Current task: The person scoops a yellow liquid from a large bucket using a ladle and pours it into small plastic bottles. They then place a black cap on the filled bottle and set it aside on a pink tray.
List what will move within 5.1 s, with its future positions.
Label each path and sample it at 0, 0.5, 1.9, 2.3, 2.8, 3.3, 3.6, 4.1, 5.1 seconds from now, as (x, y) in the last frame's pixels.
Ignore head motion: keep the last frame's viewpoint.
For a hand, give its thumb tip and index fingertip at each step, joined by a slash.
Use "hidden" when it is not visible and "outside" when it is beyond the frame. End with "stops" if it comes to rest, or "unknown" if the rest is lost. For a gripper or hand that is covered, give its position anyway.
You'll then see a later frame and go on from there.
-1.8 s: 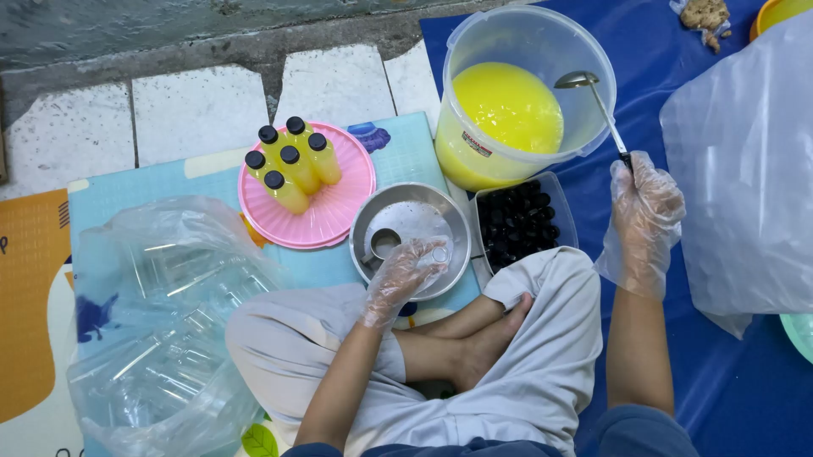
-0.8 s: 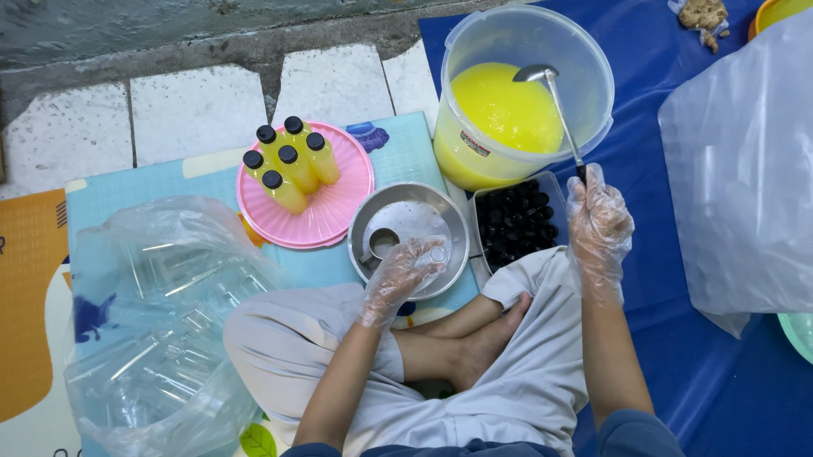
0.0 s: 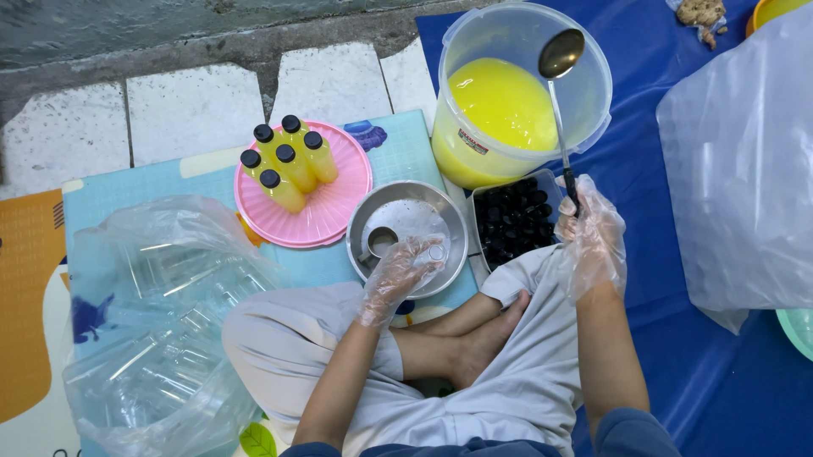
metal ladle with black handle: (556, 108) (476, 152) (446, 222) (408, 229) stops
small steel cup with handle: (382, 241) (382, 241) (382, 241) (382, 241) (382, 241) (381, 239) (383, 243) (381, 219) (551, 48)
left hand: (442, 259)/(445, 243) (442, 261)/(442, 248) (441, 262)/(438, 237) (468, 287)/(454, 263) (450, 288)/(448, 271) (389, 243)/(387, 234) (365, 261)/(360, 259) (382, 240)/(380, 247) (447, 258)/(429, 226)
right hand: (578, 187)/(560, 182) (549, 208)/(533, 212) (531, 189)/(519, 185) (469, 192)/(464, 183) (405, 202)/(410, 160) (441, 209)/(428, 190) (428, 231)/(422, 209) (413, 226)/(416, 218) (539, 92)/(542, 86)

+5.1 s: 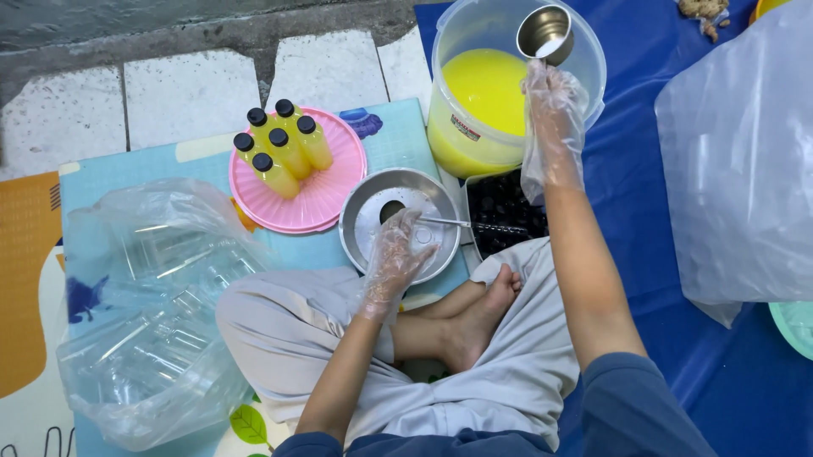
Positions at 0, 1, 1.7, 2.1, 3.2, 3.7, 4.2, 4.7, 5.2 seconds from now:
small steel cup with handle: (545, 34) (500, 94) (513, 83) (510, 129) (422, 206) (424, 206) (424, 207) (419, 211) (416, 218)
left hand: (438, 244)/(421, 212) (438, 238)/(430, 213) (438, 233)/(427, 209) (432, 229)/(419, 204) (417, 237)/(415, 212) stops
right hand: (533, 79)/(536, 72) (510, 81)/(518, 87) (535, 73)/(533, 102) (534, 138)/(529, 160) (433, 229)/(431, 236) (430, 228)/(427, 233) (435, 231)/(435, 229) stops

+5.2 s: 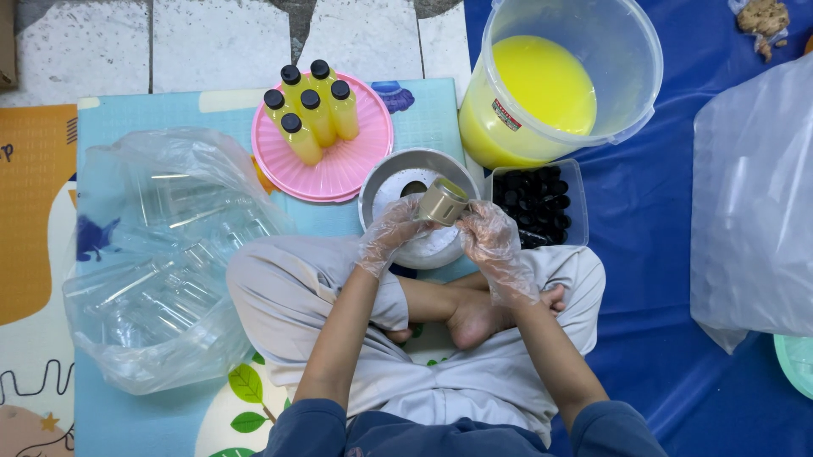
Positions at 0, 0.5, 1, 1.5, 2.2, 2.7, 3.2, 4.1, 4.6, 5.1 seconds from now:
small steel cup with handle: (443, 202) (478, 156) (543, 137) (539, 116) (552, 84) (532, 123) (455, 192) (452, 192) (446, 198) (509, 137)
right hand: (458, 220)/(459, 219) (496, 175)/(486, 191) (567, 102)/(571, 107) (558, 114)/(563, 112) (587, 79)/(585, 111) (550, 147)/(543, 157) (482, 201)/(476, 206) (458, 216)/(461, 211) (456, 220)/(462, 219) (530, 152)/(533, 151)

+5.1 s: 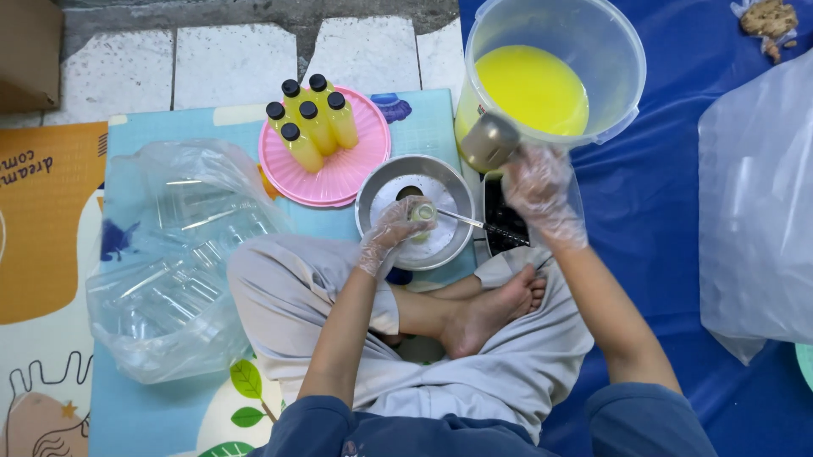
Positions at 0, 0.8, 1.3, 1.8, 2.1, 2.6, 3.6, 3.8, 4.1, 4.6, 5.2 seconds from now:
small steel cup with handle: (488, 142) (534, 91) (538, 85) (530, 110) (524, 93) (541, 81) (522, 116) (491, 149) (442, 192) stops
right hand: (508, 156)/(512, 156) (547, 94)/(548, 98) (530, 92)/(530, 98) (544, 96)/(542, 105) (536, 84)/(541, 94) (555, 69)/(554, 81) (544, 119)/(543, 152) (515, 156)/(511, 190) (458, 202)/(460, 225) (449, 206)/(447, 222) (440, 207)/(443, 205)

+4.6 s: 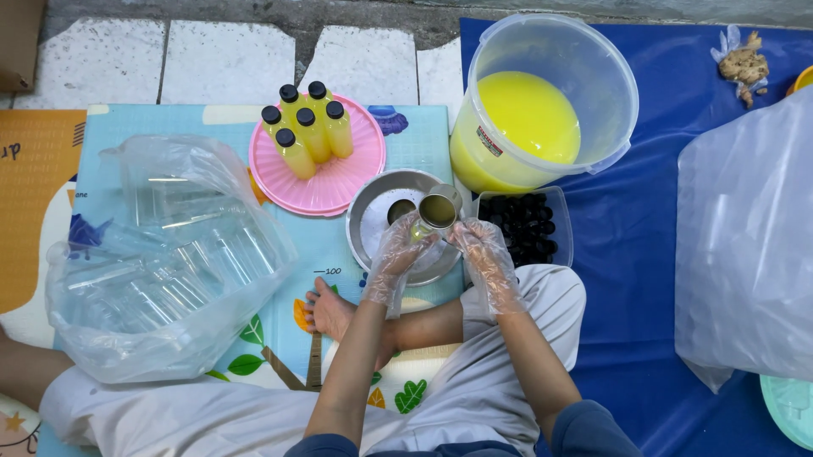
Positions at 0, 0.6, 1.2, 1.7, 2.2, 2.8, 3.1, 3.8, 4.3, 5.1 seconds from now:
small steel cup with handle: (440, 208) (441, 207) (440, 209) (438, 213) (435, 219) (545, 86) (566, 97) (528, 119) (535, 132) (453, 204)
right hand: (453, 222)/(450, 238) (444, 222)/(445, 221) (441, 228)/(448, 224) (448, 237)/(448, 236) (450, 230)/(453, 237) (559, 105)/(553, 130) (571, 99)/(580, 97) (544, 106)/(552, 134) (566, 135)/(567, 157) (464, 228)/(465, 242)

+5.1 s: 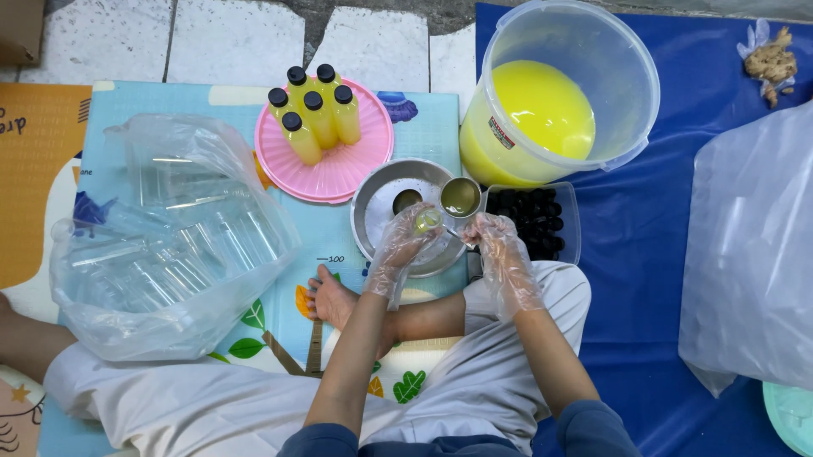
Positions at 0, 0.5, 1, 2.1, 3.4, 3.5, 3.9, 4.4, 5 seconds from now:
small steel cup with handle: (460, 197) (449, 201) (448, 200) (446, 201) (442, 209) (441, 210) (438, 212) (440, 210) (555, 111)
right hand: (470, 222)/(470, 236) (459, 222)/(456, 236) (456, 223)/(455, 234) (453, 229)/(455, 226) (448, 232)/(455, 228) (448, 232)/(455, 228) (445, 233)/(452, 224) (448, 230)/(454, 221) (561, 143)/(550, 158)

